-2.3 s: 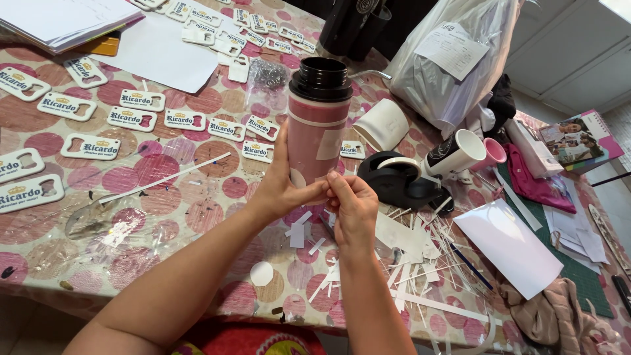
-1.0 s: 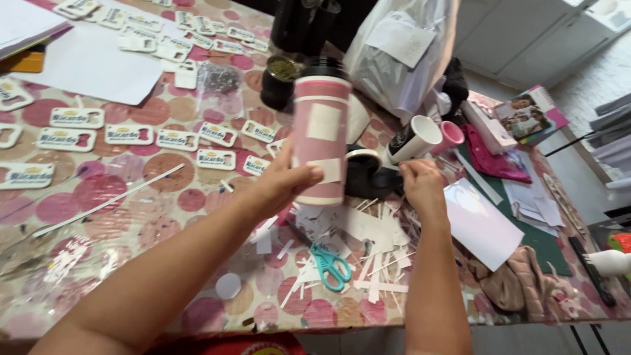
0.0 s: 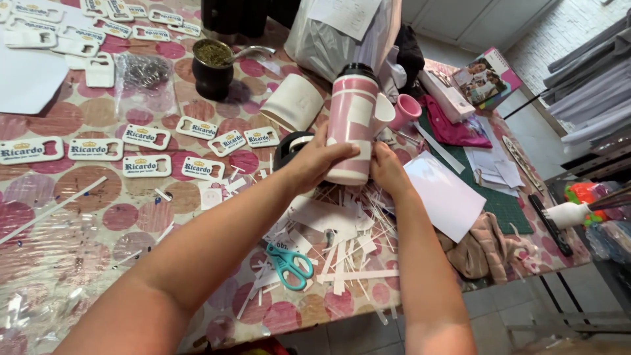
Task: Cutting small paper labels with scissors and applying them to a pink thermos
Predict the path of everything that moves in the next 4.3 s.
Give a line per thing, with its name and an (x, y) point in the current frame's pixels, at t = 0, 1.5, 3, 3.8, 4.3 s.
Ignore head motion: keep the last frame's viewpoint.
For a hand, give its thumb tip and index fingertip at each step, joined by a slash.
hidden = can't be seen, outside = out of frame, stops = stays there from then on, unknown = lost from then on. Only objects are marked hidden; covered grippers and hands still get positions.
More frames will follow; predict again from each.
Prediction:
pink thermos: (351, 126) (294, 119) (157, 135) (165, 144) (171, 145)
left hand: (363, 150)/(342, 119) (304, 182)/(267, 101) (118, 172)/(179, 154) (165, 195)/(150, 132) (176, 195)/(154, 131)
right hand: (371, 158)/(370, 153) (309, 183)/(330, 179) (142, 266)/(149, 251) (169, 200)/(180, 204) (188, 199)/(191, 199)

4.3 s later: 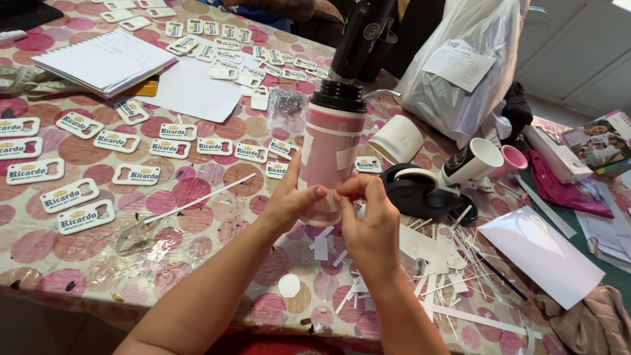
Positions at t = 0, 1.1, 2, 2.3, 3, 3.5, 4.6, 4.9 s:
pink thermos: (329, 153) (329, 153) (331, 154) (326, 151) (318, 145) (321, 151) stops
left hand: (330, 188)/(314, 142) (332, 190)/(314, 142) (333, 186)/(318, 142) (326, 184)/(311, 143) (302, 169)/(316, 150) (304, 170)/(321, 153) (325, 191)/(316, 160) (324, 191)/(315, 160)
right hand: (340, 192)/(347, 192) (341, 187)/(345, 198) (342, 192)/(348, 202) (338, 207)/(338, 184) (341, 220)/(348, 213) (337, 195)/(364, 171) (333, 199)/(365, 173) (333, 199)/(363, 174)

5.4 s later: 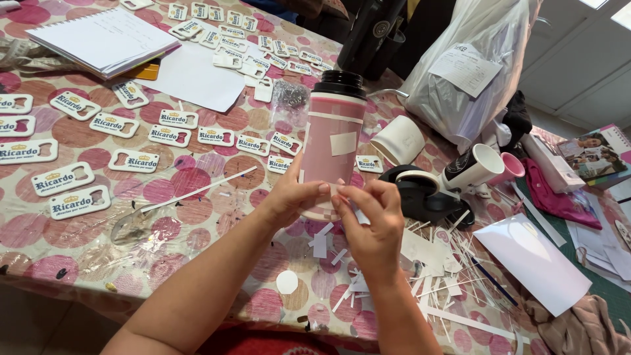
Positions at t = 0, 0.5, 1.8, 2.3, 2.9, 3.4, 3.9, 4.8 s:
pink thermos: (330, 146) (327, 145) (329, 152) (316, 155) (319, 163) (329, 162) (333, 161) (323, 162)
left hand: (331, 189)/(324, 153) (330, 183)/(323, 149) (325, 173)/(319, 134) (304, 159)/(311, 131) (297, 154)/(323, 154) (304, 151)/(314, 136) (308, 158)/(315, 131) (330, 180)/(313, 134)
right hand: (335, 197)/(342, 188) (323, 207)/(339, 176) (298, 221)/(357, 190) (299, 223)/(338, 193) (287, 234)/(338, 199) (288, 224)/(348, 199) (288, 226)/(338, 194) (289, 227)/(335, 192)

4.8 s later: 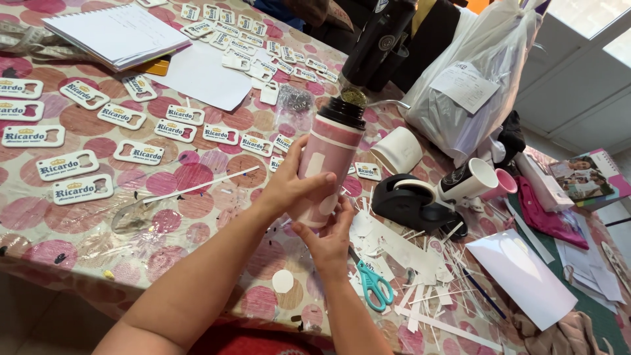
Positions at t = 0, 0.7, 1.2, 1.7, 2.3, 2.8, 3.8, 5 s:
pink thermos: (326, 165) (331, 171) (332, 171) (341, 175) (347, 192) (345, 182) (348, 184) (345, 194)
left hand: (334, 181)/(319, 137) (348, 187)/(316, 136) (347, 189)/(316, 138) (346, 201)/(325, 144) (349, 213)/(338, 156) (354, 207)/(334, 145) (344, 207)/(330, 148) (337, 200)/(342, 150)
right hand: (289, 226)/(336, 195) (345, 185)/(361, 166) (340, 185)/(360, 162) (347, 189)/(369, 171) (382, 188)/(367, 172) (360, 194)/(375, 177) (360, 195)/(383, 181) (359, 204)/(382, 183)

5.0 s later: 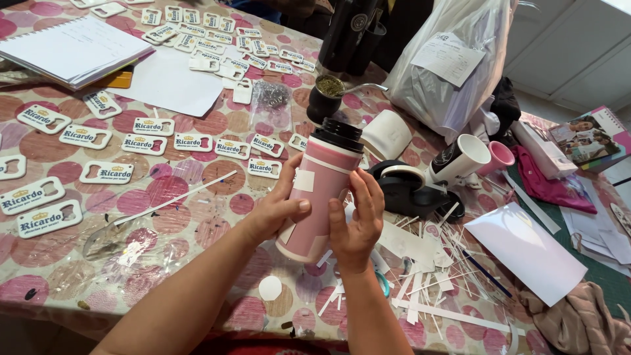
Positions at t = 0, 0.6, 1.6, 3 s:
pink thermos: (318, 192) (317, 178) (317, 176) (326, 212)
left hand: (309, 201)/(312, 145) (324, 204)/(298, 148) (326, 206)/(302, 152) (319, 206)/(323, 161)
right hand: (335, 201)/(358, 176) (331, 186)/(343, 168) (326, 189)/(345, 165) (358, 204)/(317, 180)

